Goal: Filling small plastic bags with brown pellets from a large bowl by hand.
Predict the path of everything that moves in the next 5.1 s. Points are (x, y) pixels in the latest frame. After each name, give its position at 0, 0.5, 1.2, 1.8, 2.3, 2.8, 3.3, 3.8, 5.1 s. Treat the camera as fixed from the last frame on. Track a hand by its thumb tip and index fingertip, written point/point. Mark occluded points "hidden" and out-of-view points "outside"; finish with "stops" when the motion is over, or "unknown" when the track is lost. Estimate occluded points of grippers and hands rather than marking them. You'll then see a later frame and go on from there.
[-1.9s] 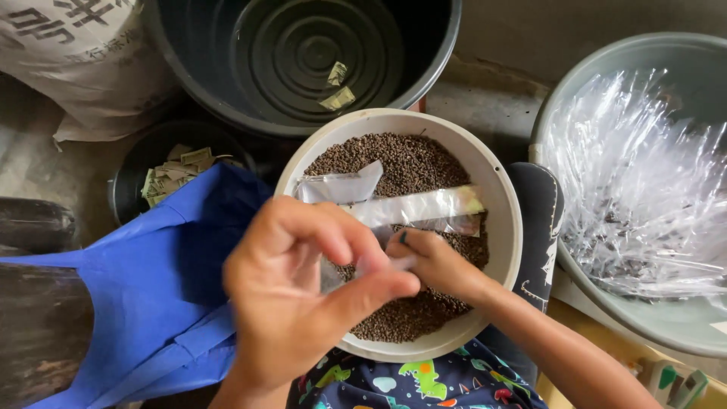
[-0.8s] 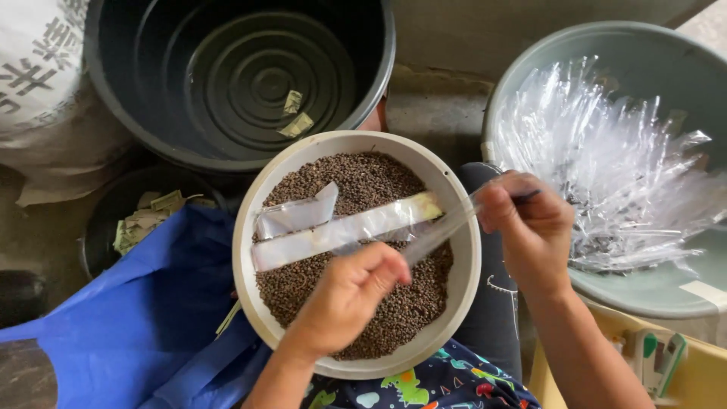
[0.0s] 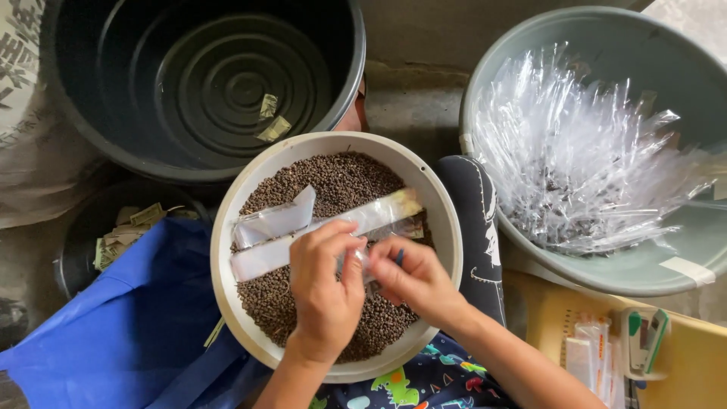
small blue plastic spoon: (399, 258) (425, 250) (568, 189) (338, 277) (388, 247) (435, 232) (493, 212) hidden hidden
narrow clear plastic bag: (360, 261) (383, 250) (550, 171) hidden hidden hidden hidden hidden hidden
narrow clear plastic bag: hidden hidden (352, 249) (348, 275) (342, 312) (359, 257) (415, 238) (400, 241) (384, 252)
left hand: (362, 248)/(358, 238) (393, 285)/(389, 246) (403, 240)/(412, 224) (381, 274)/(384, 261) (371, 320)/(349, 310) (369, 263)/(339, 238) (378, 269)/(384, 279) (394, 283)/(398, 270) (392, 275)/(394, 252)
right hand: (375, 267)/(372, 269) (393, 253)/(395, 231) (552, 188)/(567, 177) (362, 255)/(350, 244) (389, 225)/(384, 247) (364, 299)/(362, 292) (466, 207)/(468, 217) (403, 236)/(397, 240) (389, 262)/(394, 234)

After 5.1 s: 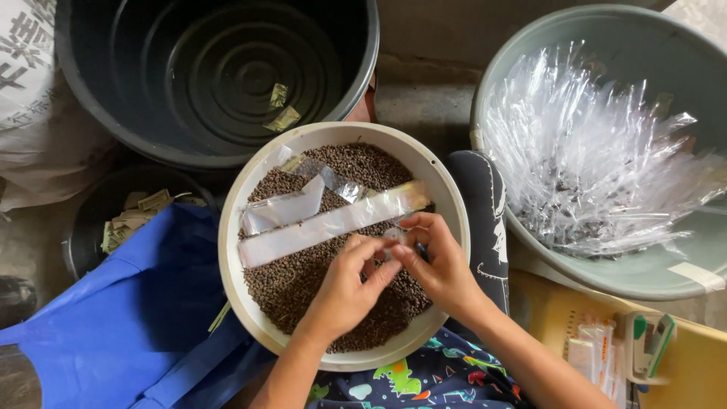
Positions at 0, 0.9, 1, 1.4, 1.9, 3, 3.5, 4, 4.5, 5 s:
small blue plastic spoon: hidden (417, 275) (437, 283) (430, 266) (421, 245) hidden (482, 180) hidden hidden hidden
narrow clear plastic bag: (393, 241) (358, 225) (361, 226) (567, 150) hidden hidden hidden hidden hidden hidden
narrow clear plastic bag: (327, 177) (327, 177) (327, 177) (327, 177) (334, 179) (386, 221) (418, 219) (400, 218) (394, 240) (383, 253)
left hand: (400, 264)/(402, 241) (311, 167)/(308, 170) (295, 163)/(289, 156) (422, 221)/(433, 217) (406, 221)/(412, 210) (388, 248)/(367, 217) (386, 250)/(401, 267) (386, 243)/(405, 235) (394, 250)/(393, 238) (382, 230)/(384, 241)
right hand: (398, 252)/(403, 224) (400, 268)/(391, 276) (421, 281)/(413, 283) (587, 171)/(583, 172) (433, 230)/(421, 195) (413, 227)/(397, 221) (454, 178)/(450, 180) (404, 222)/(391, 211) (395, 238)/(395, 231) (387, 241)/(382, 242)

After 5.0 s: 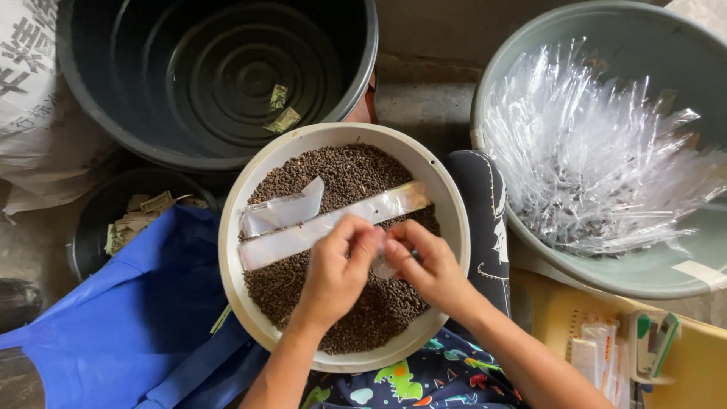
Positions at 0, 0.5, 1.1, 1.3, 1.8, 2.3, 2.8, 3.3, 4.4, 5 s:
small blue plastic spoon: hidden hidden (442, 233) (348, 263) (385, 244) (429, 227) (484, 205) hidden hidden (587, 202)
narrow clear plastic bag: (382, 257) (467, 170) hidden hidden hidden hidden hidden hidden hidden hidden
narrow clear plastic bag: hidden hidden (396, 211) (355, 254) (343, 302) (372, 269) (410, 236) (401, 228) (372, 247) (559, 168)
left hand: (380, 234)/(382, 245) (413, 163)/(414, 153) (402, 211)/(398, 209) (400, 260)/(401, 249) (363, 310)/(333, 299) (377, 256)/(346, 230) (378, 272)/(386, 283) (386, 276)/(407, 268) (352, 233)/(359, 248) (419, 229)/(426, 215)
right hand: (385, 244)/(380, 246) (513, 203)/(512, 200) (457, 204)/(437, 192) (373, 258)/(362, 234) (387, 218)/(380, 237) (373, 275)/(368, 268) (453, 205)/(450, 210) (410, 239)/(400, 244) (391, 270)/(388, 274) (571, 192)/(573, 189)

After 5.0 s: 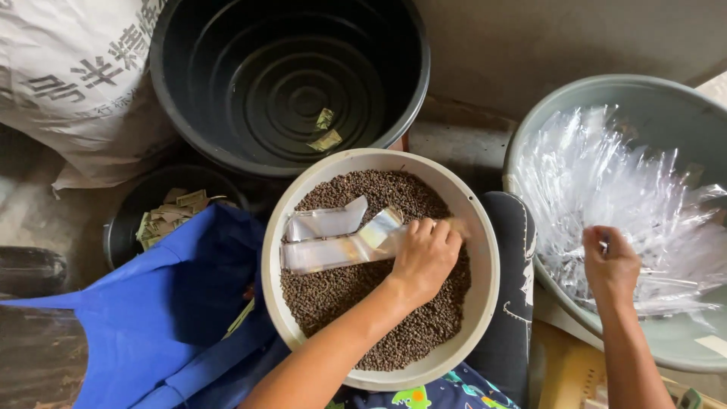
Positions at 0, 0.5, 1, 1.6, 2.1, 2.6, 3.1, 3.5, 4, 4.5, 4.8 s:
small blue plastic spoon: (603, 245) (562, 242) (415, 254) (428, 255) (441, 256) (487, 223) (445, 277) (416, 230) (444, 249) (494, 226) (526, 211)
narrow clear plastic bag: hidden (441, 229) (408, 230) (361, 294) (407, 307) (398, 318) (398, 236) (392, 278) (385, 297) (400, 261) (447, 238)
left hand: (441, 249)/(449, 236) (449, 231)/(452, 227) (409, 233)/(413, 225) (382, 358)/(336, 328) (434, 317)/(409, 286) (414, 263)/(412, 252) (425, 241)/(419, 211) (404, 351)/(364, 329) (419, 305)/(403, 292) (430, 274)/(396, 251) (405, 263)/(416, 280)
right hand: (589, 233)/(591, 232) (590, 222)/(557, 229) (402, 256)/(401, 260) (392, 257)/(392, 262) (448, 234)/(437, 253) (472, 225)/(454, 226) (456, 259)/(441, 229) (415, 242)/(404, 238) (450, 224)/(440, 244) (421, 272)/(408, 253) (495, 213)/(491, 212)

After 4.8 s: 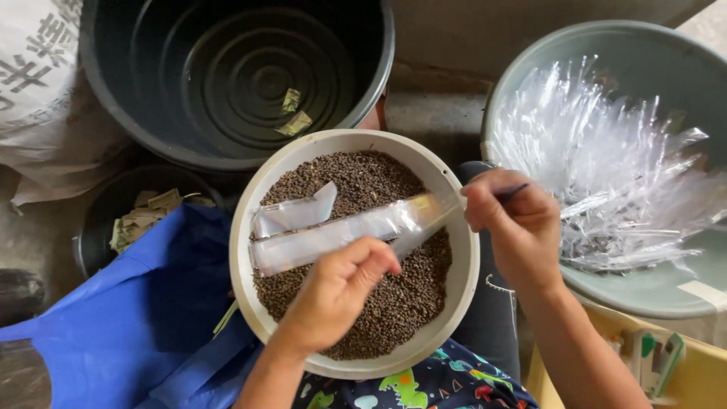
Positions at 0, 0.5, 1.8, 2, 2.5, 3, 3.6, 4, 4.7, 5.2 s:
small blue plastic spoon: (510, 191) hidden hidden hidden (353, 285) (412, 243) (404, 261) (414, 253) (434, 237) (460, 240)
narrow clear plastic bag: (428, 227) (405, 219) (541, 182) hidden hidden hidden hidden hidden hidden hidden
narrow clear plastic bag: hidden hidden hidden (359, 233) (351, 247) (338, 271) (375, 245) (376, 266) (376, 305) (395, 251)
left hand: (385, 258)/(400, 274) (388, 261)/(405, 253) (424, 220)/(432, 208) (428, 224)/(437, 216) (426, 293)/(420, 284) (393, 311)/(373, 304) (386, 248)/(381, 199) (396, 265)/(403, 249) (405, 310)/(390, 297) (397, 268)/(369, 251)
right hand: (478, 196)/(473, 195) (407, 236)/(410, 246) (567, 203)/(572, 204) (563, 210)/(583, 193) (375, 261)/(372, 265) (416, 216)/(409, 236) (404, 256)/(397, 257) (387, 266)/(377, 269) (439, 206)/(425, 223) (381, 290)/(370, 283)

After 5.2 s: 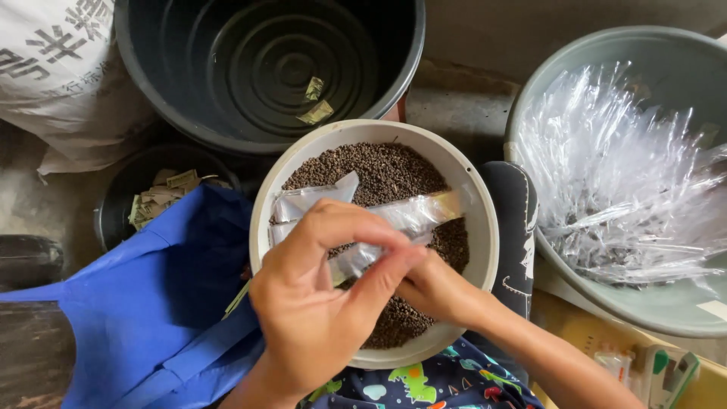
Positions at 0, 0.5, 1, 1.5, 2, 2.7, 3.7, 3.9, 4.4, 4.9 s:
small blue plastic spoon: (477, 236) (506, 241) (446, 224) (455, 252) (477, 286) hidden hidden (392, 241) (441, 245) hidden
narrow clear plastic bag: (411, 243) (419, 229) (417, 205) (421, 273) (388, 217) hidden hidden hidden hidden hidden
narrow clear plastic bag: (352, 261) (352, 261) (352, 261) (352, 261) (352, 261) (345, 242) (305, 264) (305, 264) (305, 264) hidden
narrow clear plastic bag: hidden hidden hidden hidden hidden hidden (409, 228) (346, 308) (385, 303) (383, 263)
left hand: (418, 258)/(392, 239) (382, 209)/(387, 211) (404, 238)/(414, 231) (413, 273)/(419, 257) (329, 160)/(330, 166) (390, 238)/(411, 216) (438, 256)/(450, 242) (349, 361)/(303, 343) (413, 311)/(401, 290) (417, 280)/(388, 256)
right hand: (393, 283)/(382, 275) (464, 245)/(463, 244) (423, 223)/(442, 220) (435, 261)/(436, 275) (448, 282)/(449, 278) (536, 225)/(546, 209) (410, 265)/(399, 260) (388, 255)/(378, 255) (444, 219)/(434, 243) (387, 276)/(381, 267)

